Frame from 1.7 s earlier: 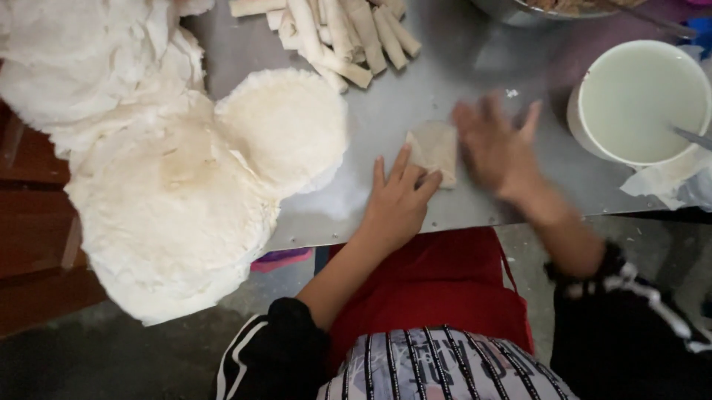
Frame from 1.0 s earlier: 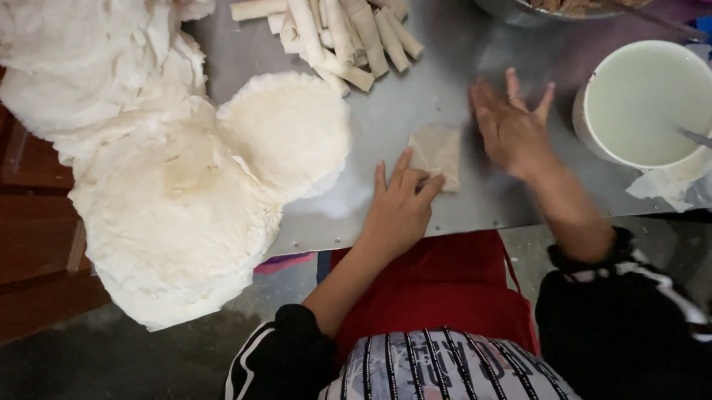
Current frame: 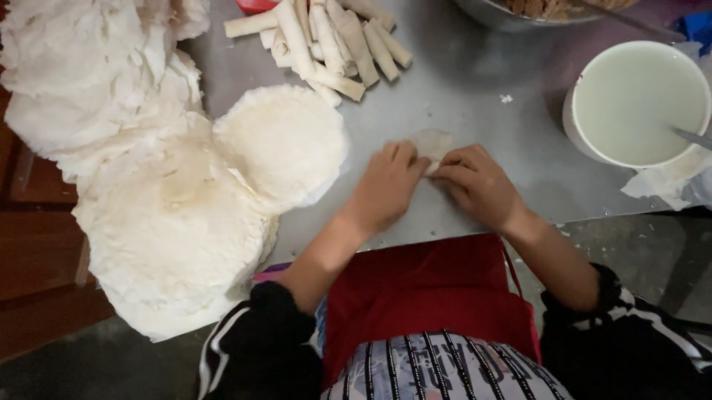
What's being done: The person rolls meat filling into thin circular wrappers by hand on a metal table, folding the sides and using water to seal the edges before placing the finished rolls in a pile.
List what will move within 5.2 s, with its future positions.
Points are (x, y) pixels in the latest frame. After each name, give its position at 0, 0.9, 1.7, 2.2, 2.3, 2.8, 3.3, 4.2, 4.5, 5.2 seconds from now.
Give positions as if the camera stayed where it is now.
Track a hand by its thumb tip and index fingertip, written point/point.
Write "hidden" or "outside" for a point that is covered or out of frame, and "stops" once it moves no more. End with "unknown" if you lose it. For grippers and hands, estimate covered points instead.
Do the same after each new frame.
filled spring roll: (431, 159) (431, 137) (420, 140) hidden hidden hidden hidden hidden hidden hidden
thin stack of round wrappers: (280, 148) (280, 148) (280, 148) (266, 147) (250, 132) (371, 177) (371, 178) (368, 178) (368, 178) (375, 192)
left hand: (422, 168)/(423, 170) (424, 160)/(414, 122) (406, 142)/(424, 133) (316, 154)/(302, 133) (276, 149)/(278, 147) (415, 199)/(402, 183) (422, 224)/(419, 199) (409, 185)/(406, 182) (416, 189)/(419, 187) (381, 181)/(388, 174)
right hand: (438, 176)/(436, 176) (441, 133)/(442, 132) (428, 141)/(443, 123) (430, 135)/(427, 136) (430, 134)/(426, 135) (435, 160)/(420, 171) (432, 182)/(426, 181) (410, 199)/(412, 185) (415, 190)/(419, 186) (428, 195)/(431, 178)

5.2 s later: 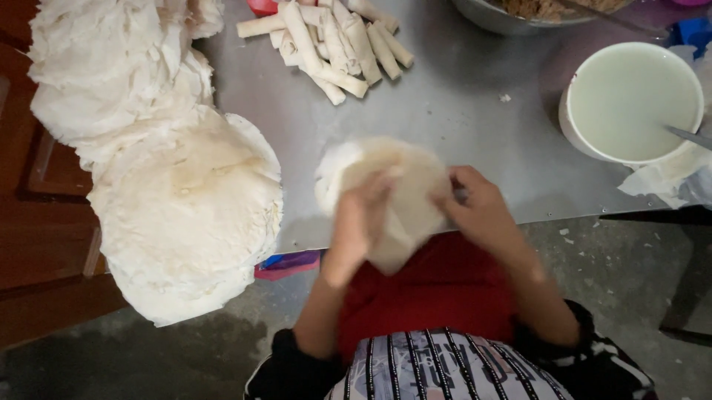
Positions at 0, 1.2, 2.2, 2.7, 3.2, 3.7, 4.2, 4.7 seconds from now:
thin stack of round wrappers: (380, 194) (245, 144) stops
spring roll wrapper: hidden (390, 137) (422, 200) (430, 198) (430, 199) (423, 193) (422, 191) (424, 178)
metal fork: (606, 18) (606, 18) (606, 18) (637, 17) (595, 32) (471, 228) (457, 207) (501, 157)
left hand: (386, 184)/(393, 177) (359, 171)/(370, 173) (413, 248)/(417, 242) (413, 251)/(416, 247) (412, 251)/(416, 248) (416, 248)/(415, 246) (411, 246)/(405, 249) (405, 194)/(406, 185)
right hand: (432, 199)/(435, 182) (470, 133)/(442, 123) (429, 170)/(420, 142) (672, 56)/(654, 2) (640, 68)/(624, 12) (504, 222)/(492, 221) (501, 212)/(475, 202) (565, 76)/(587, 40)

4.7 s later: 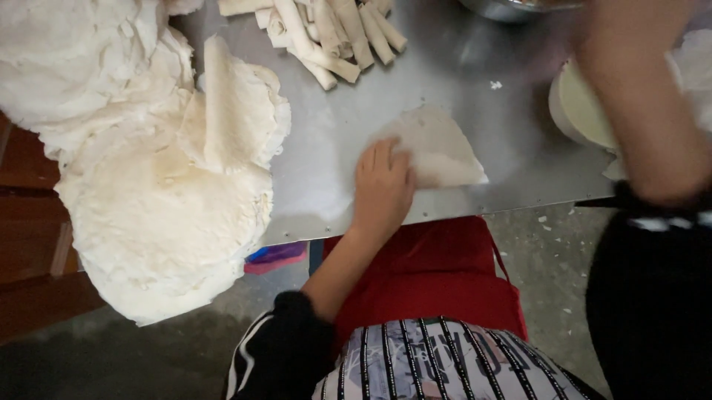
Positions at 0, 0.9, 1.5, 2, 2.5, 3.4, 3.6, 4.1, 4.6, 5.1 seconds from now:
spring roll wrapper: (426, 152) (429, 152) (430, 157) (421, 165) (419, 158) (422, 153) (425, 150) (425, 146) (425, 133) (431, 111)
metal fork: (504, 125) outside stops
left hand: (406, 169)/(408, 160) (394, 195)/(399, 178) (420, 193)/(430, 179) (419, 197)/(425, 187) (418, 197)/(426, 186) (402, 185)/(413, 187) (406, 160)/(416, 155) (411, 143)/(416, 148) (408, 126)/(416, 129) (424, 136)/(419, 98)
right hand: (563, 50)/(586, 13) (454, 204)/(445, 185) (461, 187)/(450, 192) (433, 164)/(423, 134) (444, 114)/(430, 95) (432, 196)/(432, 190) (430, 161)/(428, 157) (429, 145)/(430, 147) (432, 127)/(432, 129) (436, 109)/(433, 106)

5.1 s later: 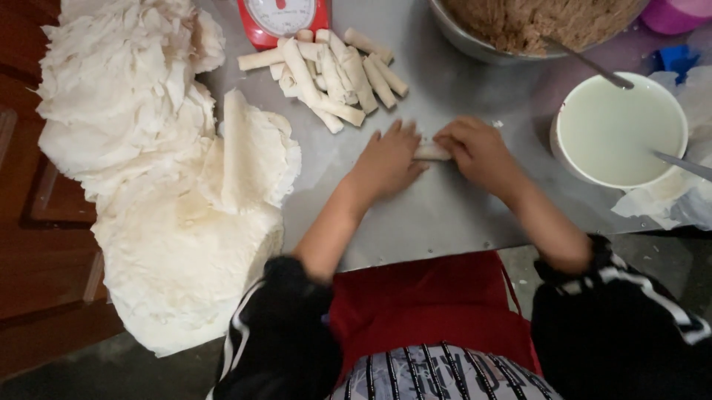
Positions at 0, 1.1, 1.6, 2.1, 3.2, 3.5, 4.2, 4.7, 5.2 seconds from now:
thin stack of round wrappers: (257, 154) (257, 154) (257, 154) (246, 140) (390, 185) (407, 199) (418, 200) (422, 214) (435, 210)
spring roll wrapper: (429, 151) (402, 111) (374, 124) (297, 52) stops
left hand: (427, 170)/(422, 134) (389, 129)/(387, 111) (381, 139)/(370, 130) (278, 153)/(261, 141) (375, 174)/(383, 173) (369, 178)/(381, 175) (406, 184)/(410, 170) (392, 174)/(396, 174) (385, 168)/(397, 167)
right hand: (439, 145)/(436, 142) (411, 159)/(413, 117) (391, 176)/(385, 136) (399, 188)/(396, 159) (428, 186)/(429, 186) (432, 165)/(433, 164) (422, 189)/(422, 205) (441, 198)/(426, 194) (442, 176)/(433, 170)

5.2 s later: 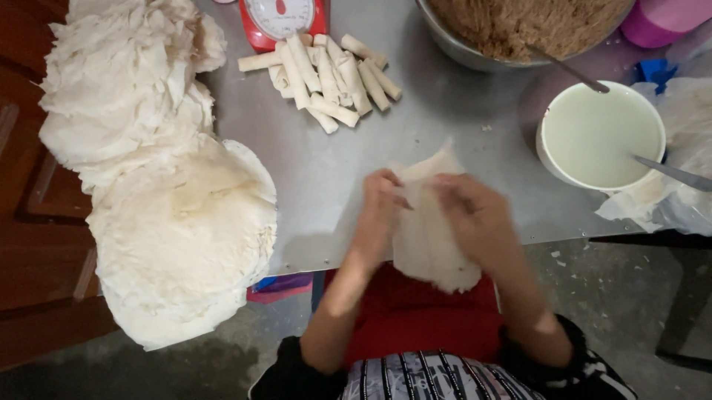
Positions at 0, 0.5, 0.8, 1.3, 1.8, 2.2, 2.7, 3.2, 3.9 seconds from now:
thin stack of round wrappers: (432, 222) (420, 192) (302, 198) (287, 146) stops
spring roll wrapper: hidden hidden (467, 192) (365, 188) (422, 206) (421, 206) (423, 212) stops
left hand: (384, 181)/(395, 179) (397, 194)/(406, 184) (259, 186)/(267, 176) (335, 193)/(350, 173) (400, 255)/(410, 239) (413, 239)/(413, 239) (432, 255)/(418, 251) (436, 264)/(421, 250) (441, 268)/(423, 254)
right hand: (439, 190)/(430, 183) (420, 198)/(423, 193) (509, 169)/(501, 175) (400, 172)/(367, 168) (458, 266)/(451, 250) (435, 274)/(431, 262) (548, 184)/(586, 144) (435, 157)/(434, 139) (501, 169)/(495, 166)

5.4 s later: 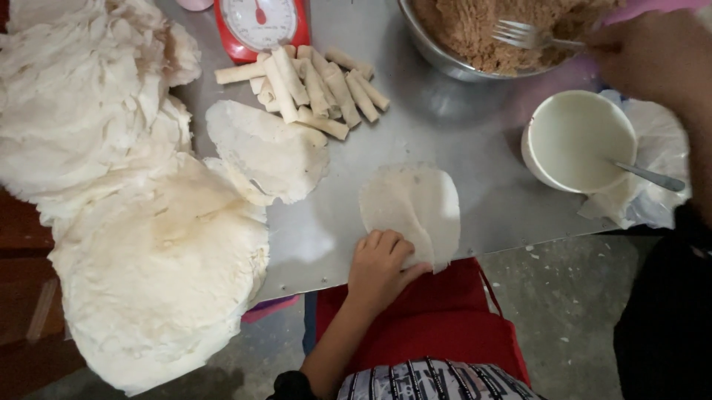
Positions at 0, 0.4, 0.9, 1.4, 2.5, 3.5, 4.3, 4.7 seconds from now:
spring roll wrapper: (411, 216) (408, 212) (408, 213) (407, 210) (408, 188) (399, 189) (400, 181) (404, 183)
metal fork: (551, 41) (534, 43) (559, 46) (467, 204) hidden hidden (553, 63) (553, 63)
left hand: (429, 266)/(408, 253) (428, 264)/(406, 252) (426, 265)/(405, 251) (429, 262)/(405, 224) (419, 199)/(412, 191) (385, 219)/(381, 217) (396, 207)/(400, 197) (391, 178)/(399, 181)
right hand: (610, 54)/(590, 51) (595, 57)/(577, 46) (596, 73)/(579, 18) (507, 204)/(486, 197) (521, 85)/(516, 83) (441, 214)/(429, 205) (416, 200)/(414, 197) (413, 178)/(414, 179)

